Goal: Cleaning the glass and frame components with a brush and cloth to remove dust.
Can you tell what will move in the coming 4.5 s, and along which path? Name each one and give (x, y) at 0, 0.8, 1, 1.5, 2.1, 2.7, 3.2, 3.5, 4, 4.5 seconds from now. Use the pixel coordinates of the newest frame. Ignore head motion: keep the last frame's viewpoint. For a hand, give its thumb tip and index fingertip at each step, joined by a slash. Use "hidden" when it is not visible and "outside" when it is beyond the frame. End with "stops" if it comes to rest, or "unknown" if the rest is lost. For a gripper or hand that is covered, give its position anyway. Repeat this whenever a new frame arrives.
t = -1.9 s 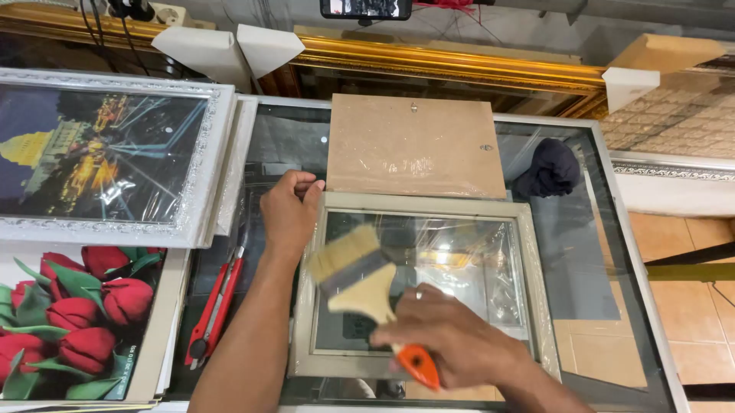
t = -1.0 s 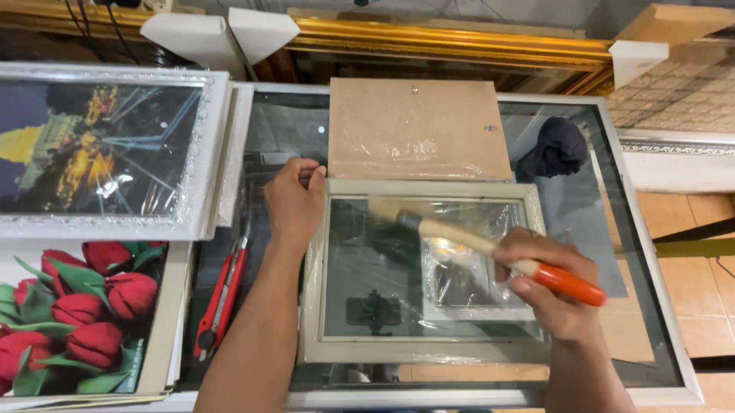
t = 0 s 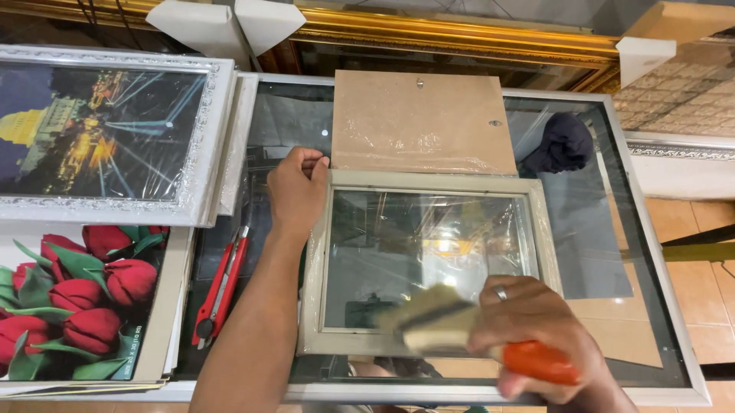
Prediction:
right hand: (504, 394)/(479, 362) (512, 390)/(491, 360) (529, 275)/(524, 250) (607, 307)/(566, 287) (600, 337)/(577, 316) (622, 307)/(598, 298) (433, 291)/(418, 283) (654, 204)/(650, 188) (520, 222)/(511, 211) (426, 241)/(415, 223)

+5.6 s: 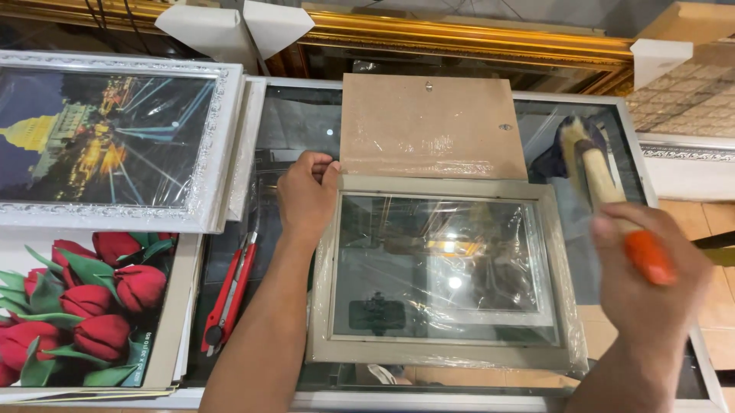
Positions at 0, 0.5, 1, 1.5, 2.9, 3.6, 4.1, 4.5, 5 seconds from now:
right hand: (592, 224)/(609, 209) (625, 286)/(609, 272) (524, 378)/(507, 380) (425, 358)/(429, 321) (512, 213)/(493, 205) (488, 245)/(476, 237) (574, 260)/(542, 263) (608, 133)/(609, 124) (560, 219)/(542, 230)

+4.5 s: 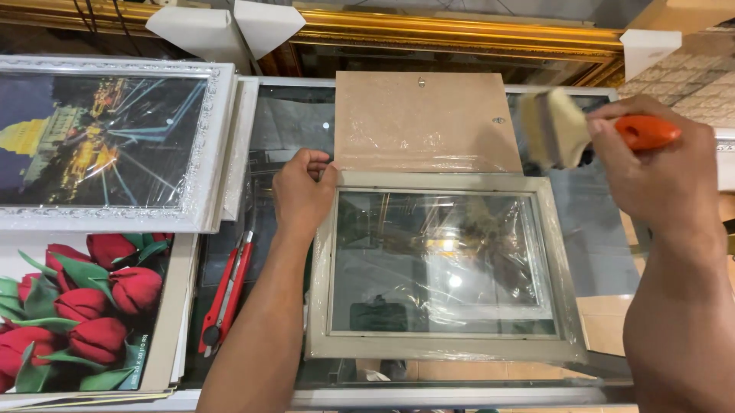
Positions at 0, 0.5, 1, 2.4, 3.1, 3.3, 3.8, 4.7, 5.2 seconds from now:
left hand: (332, 169)/(327, 163) (332, 170)/(325, 163) (333, 172)/(326, 165) (331, 170)/(324, 162) (310, 163)/(314, 150) (320, 163)/(320, 152) (323, 164)/(322, 156) stops
right hand: (598, 125)/(600, 116) (553, 211)/(536, 223) (595, 288)/(585, 294) (456, 124)/(457, 116) (408, 333)/(379, 319) outside (461, 278)/(441, 271) (585, 200)/(601, 181) (558, 337)/(529, 323)

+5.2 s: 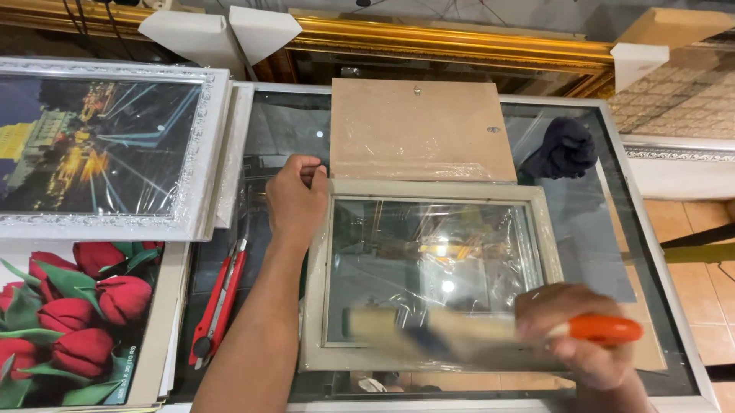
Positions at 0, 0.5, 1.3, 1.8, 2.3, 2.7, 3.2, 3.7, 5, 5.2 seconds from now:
left hand: (319, 175)/(318, 166) (320, 174)/(317, 165) (322, 174)/(321, 166) (323, 176)/(321, 169) (322, 174)/(320, 167) (319, 176)/(318, 168) (302, 165)/(308, 156) (320, 173)/(316, 165) stops
right hand: (556, 351)/(527, 336) (603, 373)/(559, 365) (628, 316)/(616, 311) (552, 251)/(566, 226) (560, 289)/(559, 255) (538, 395)/(497, 390) (416, 334)/(401, 292) (482, 304)/(459, 287) (498, 412)/outside (496, 388)/(479, 373)

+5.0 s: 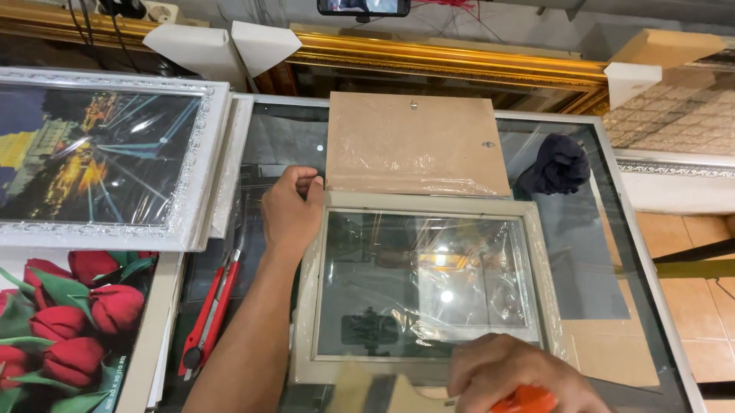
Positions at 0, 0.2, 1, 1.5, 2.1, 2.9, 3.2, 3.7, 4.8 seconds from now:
right hand: outside (479, 402)/(463, 386) (664, 283)/(648, 264) (516, 324)/(498, 302) (481, 314)/(465, 298) (553, 261)/(552, 244) (609, 244)/(620, 229) (610, 244)/(612, 227) (602, 328)/(580, 301)

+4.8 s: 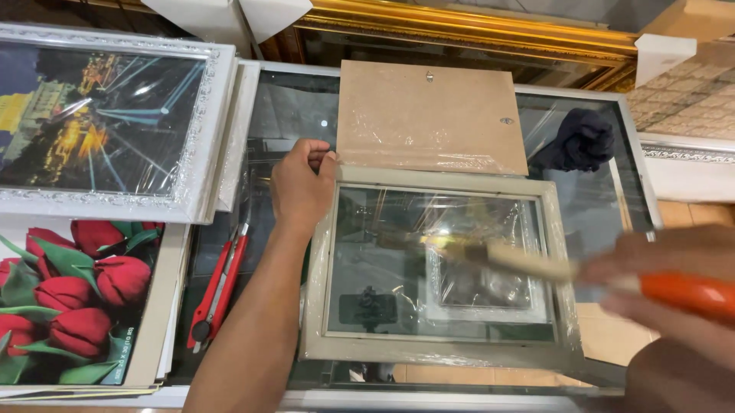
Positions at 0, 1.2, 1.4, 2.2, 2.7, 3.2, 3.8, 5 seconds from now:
left hand: (328, 162)/(326, 154) (333, 160)/(328, 153) (331, 158)/(329, 150) (448, 262)/(455, 215) (417, 253)/(421, 228) (541, 194)/(534, 181) (341, 198)/(343, 191) (541, 268)/(546, 260)
right hand: (621, 319)/(598, 291) (440, 278)/(438, 256) (524, 407)/(495, 394) (463, 249)/(475, 264) (572, 182)/(562, 178) (585, 175)/(547, 175) (558, 180)/(540, 180) (577, 174)/(549, 183)

